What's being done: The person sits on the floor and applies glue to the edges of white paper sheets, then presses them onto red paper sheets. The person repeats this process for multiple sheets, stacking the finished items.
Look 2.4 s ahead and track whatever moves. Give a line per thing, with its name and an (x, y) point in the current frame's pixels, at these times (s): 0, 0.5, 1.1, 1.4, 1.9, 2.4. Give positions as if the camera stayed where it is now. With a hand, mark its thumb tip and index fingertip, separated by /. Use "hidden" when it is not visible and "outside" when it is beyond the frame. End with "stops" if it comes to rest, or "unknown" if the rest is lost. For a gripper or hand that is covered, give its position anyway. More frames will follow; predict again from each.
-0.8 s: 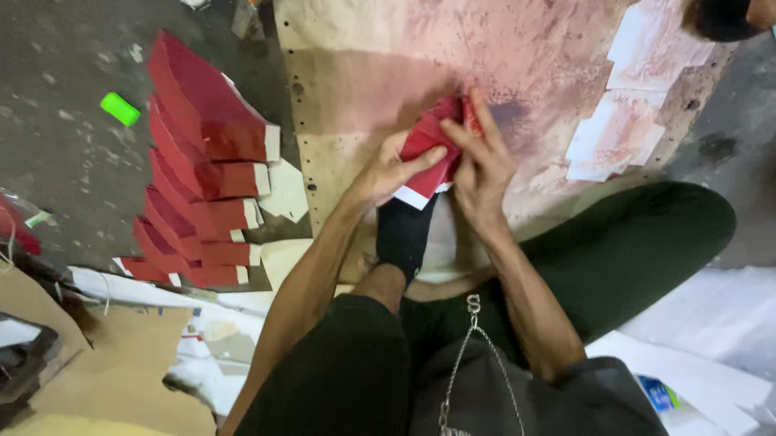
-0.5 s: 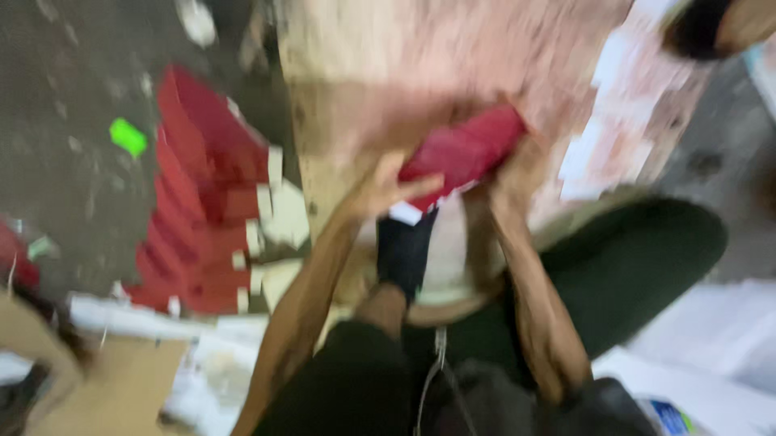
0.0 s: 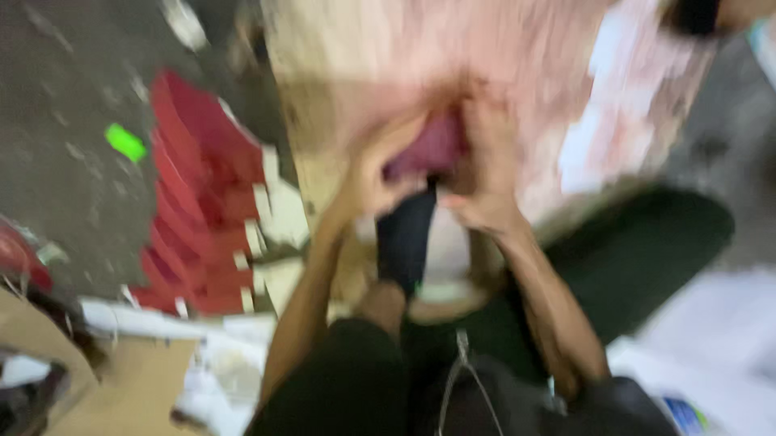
bundle of red paper pieces with white tabs: (432, 148) (432, 146) (428, 142) (440, 142) (425, 93) (431, 92)
left hand: (438, 171)/(433, 104) (422, 159)/(410, 128) (409, 138)/(405, 119) (433, 164)/(422, 139) (428, 109)/(407, 90) (419, 120)/(414, 87)
right hand: (429, 184)/(460, 101) (427, 200)/(454, 139) (445, 164)/(457, 98) (477, 144)/(469, 131) (444, 99)/(460, 53) (446, 92)/(451, 53)

